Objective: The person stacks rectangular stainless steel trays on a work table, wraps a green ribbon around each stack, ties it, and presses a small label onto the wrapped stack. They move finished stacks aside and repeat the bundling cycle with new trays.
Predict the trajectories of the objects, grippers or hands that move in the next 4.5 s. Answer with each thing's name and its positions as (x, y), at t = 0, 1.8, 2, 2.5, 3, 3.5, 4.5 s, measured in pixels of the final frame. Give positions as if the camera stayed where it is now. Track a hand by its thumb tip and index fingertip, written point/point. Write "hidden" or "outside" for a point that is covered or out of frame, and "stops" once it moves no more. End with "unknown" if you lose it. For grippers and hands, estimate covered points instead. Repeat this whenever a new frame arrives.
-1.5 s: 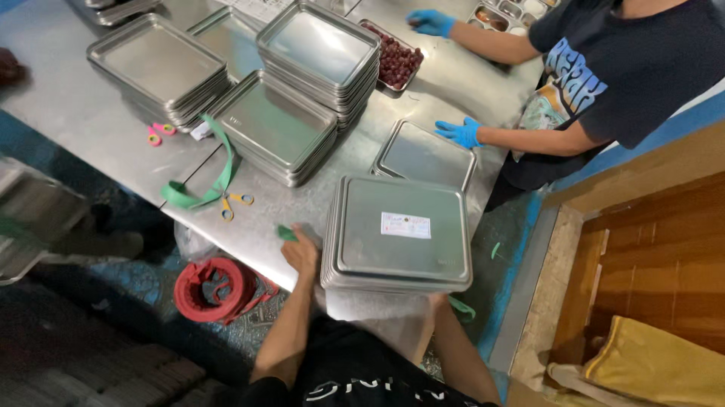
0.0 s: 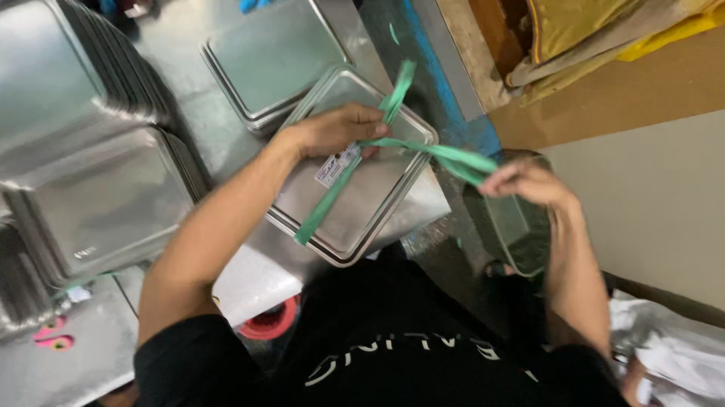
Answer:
labeled stack of steel trays: (349, 167) (307, 157) (322, 166) (365, 197) (337, 158) (324, 150) (327, 164)
green ribbon: (385, 141) (318, 169) (323, 179) (354, 200) (343, 151) (334, 160) (322, 177)
left hand: (384, 132)/(376, 146) (319, 180)/(252, 131) (326, 196)/(267, 130) (324, 221)/(326, 134) (331, 165)/(293, 152) (324, 163)/(311, 153) (318, 187)/(310, 178)
right hand: (491, 200)/(480, 193) (418, 136)/(404, 163) (373, 137)/(356, 148) (369, 116)/(356, 124) (385, 175)/(375, 179) (372, 173)/(360, 185) (310, 247)/(321, 244)

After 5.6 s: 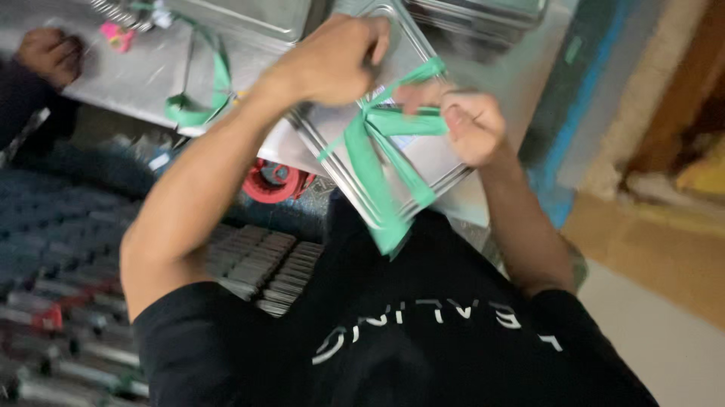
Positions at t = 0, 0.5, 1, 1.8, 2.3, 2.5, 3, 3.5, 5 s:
labeled stack of steel trays: (385, 130) (431, 108) (437, 121) (437, 121) (437, 121) (437, 121) (441, 126) (444, 128) (438, 101)
green ribbon: (372, 122) (381, 115) (410, 112) (447, 108) (465, 114) (475, 110) (480, 94) (457, 106) (449, 88)
left hand: (369, 75)/(370, 57) (388, 16)/(386, 14) (468, 192)/(480, 182) (388, 75)/(392, 60) (454, 117)/(458, 108) (462, 108)/(458, 105) (455, 114)/(461, 103) (439, 147)/(448, 122) (429, 160)/(422, 153)
right hand: (443, 116)/(445, 138) (433, 171)/(456, 189) (434, 165)/(445, 158) (441, 150)/(462, 164) (464, 138)/(475, 158) (476, 139)/(482, 143) (455, 118)/(468, 98) (451, 138)/(448, 135) outside

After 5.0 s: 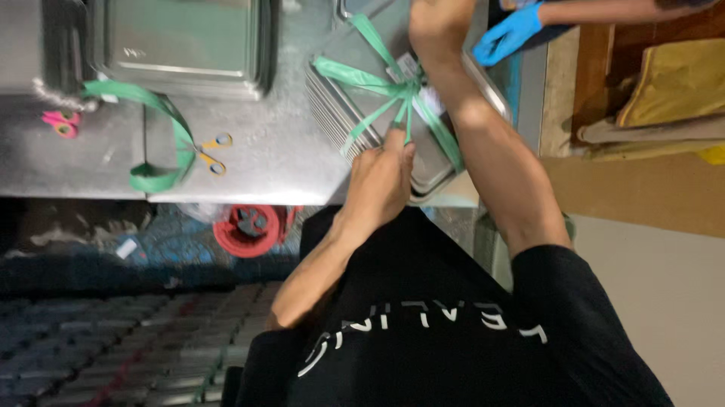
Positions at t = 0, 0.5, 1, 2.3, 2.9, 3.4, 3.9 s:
labeled stack of steel trays: (402, 96) (377, 102) (347, 55) (383, 400) outside outside hidden
green ribbon: (404, 88) (395, 79) (323, 58) hidden hidden outside hidden
left hand: (414, 147)/(405, 144) (400, 152)/(374, 129) (412, 228)/(398, 230) outside outside outside (441, 305)/(437, 310)
right hand: outside outside (349, 26)/outside unknown

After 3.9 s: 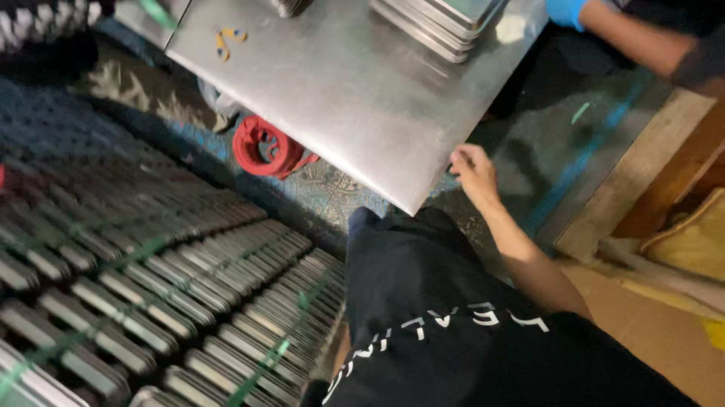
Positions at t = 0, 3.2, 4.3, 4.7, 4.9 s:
stack of lidded steel trays: (439, 23) (405, 107) (369, 40) (368, 45) (357, 37)
small white label: hidden hidden (320, 9) (332, 5) outside
left hand: (352, 288)/(348, 292) (220, 9)/(219, 10) (325, 35)/(313, 12) (343, 33)/(322, 10) (283, 13)/outside
right hand: (453, 153)/(458, 145) (508, 59)/(513, 70) (449, 91)/(473, 75) (423, 66)/(464, 40) (503, 68)/(499, 65)

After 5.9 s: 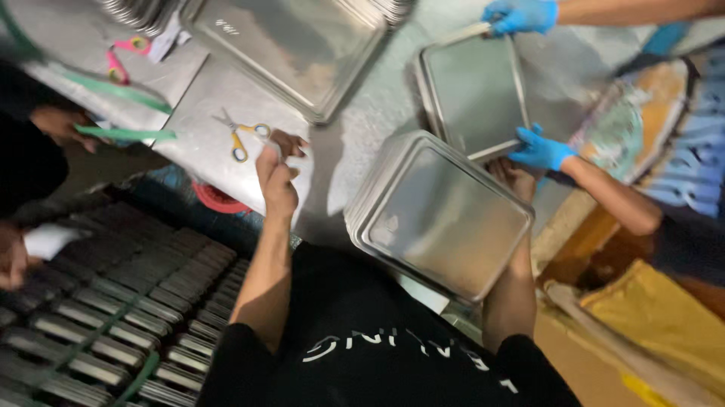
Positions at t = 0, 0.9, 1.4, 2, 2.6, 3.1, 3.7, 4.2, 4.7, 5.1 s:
stack of lidded steel trays: (442, 215) (442, 215) (442, 215) (444, 227) (445, 241) (447, 219) (448, 228) stops
small white label: (272, 153) (307, 209) (317, 227) (193, 122) (373, 157) (376, 149) (426, 327) (474, 380) (462, 369) (462, 382)
steel tray lid: hidden (158, 123) (189, 244) (393, 187) (472, 239) (461, 214) (471, 228) stops
compartment tray with food: hidden hidden (479, 71) (527, 257) hidden hidden hidden hidden hidden hidden
left hand: (295, 169)/(291, 158) (58, 175)/(40, 171) (237, 214)/(238, 211) (238, 123)/(249, 115) (391, 192)/(374, 157) (408, 202)/(404, 160) (413, 314)/(409, 305) (488, 399)/(493, 378) (478, 379)/(476, 373) (473, 390)/(471, 382)
right hand: (506, 155)/(499, 134) (498, 157)/(492, 142) (516, 109)/(530, 95) (547, 244)/(561, 211) (526, 252)/(567, 266) (521, 232)/(560, 204) (530, 362)/(523, 339) (485, 365)/(485, 355) (478, 369)/(469, 361) (467, 376)/(466, 373)

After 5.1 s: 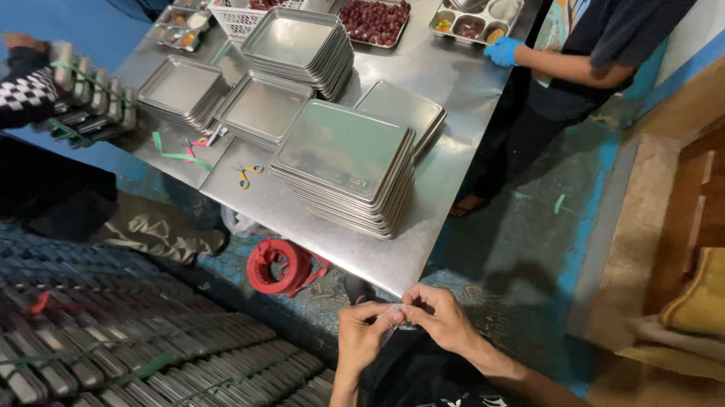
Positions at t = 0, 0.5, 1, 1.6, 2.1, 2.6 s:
small white label: (395, 313) (392, 312) (400, 307) (375, 308) (361, 313) (347, 326)
left hand: (400, 312)/(400, 307) (403, 309)/(399, 306) (408, 298)/(402, 297) (366, 291)/(365, 291) (364, 302)/(360, 298) (347, 313)/(343, 313)
right hand: (405, 312)/(406, 312) (410, 313)/(406, 312) (411, 297)/(412, 292) (387, 288)/(381, 285) (373, 296)/(375, 290) (365, 302)/(364, 307)

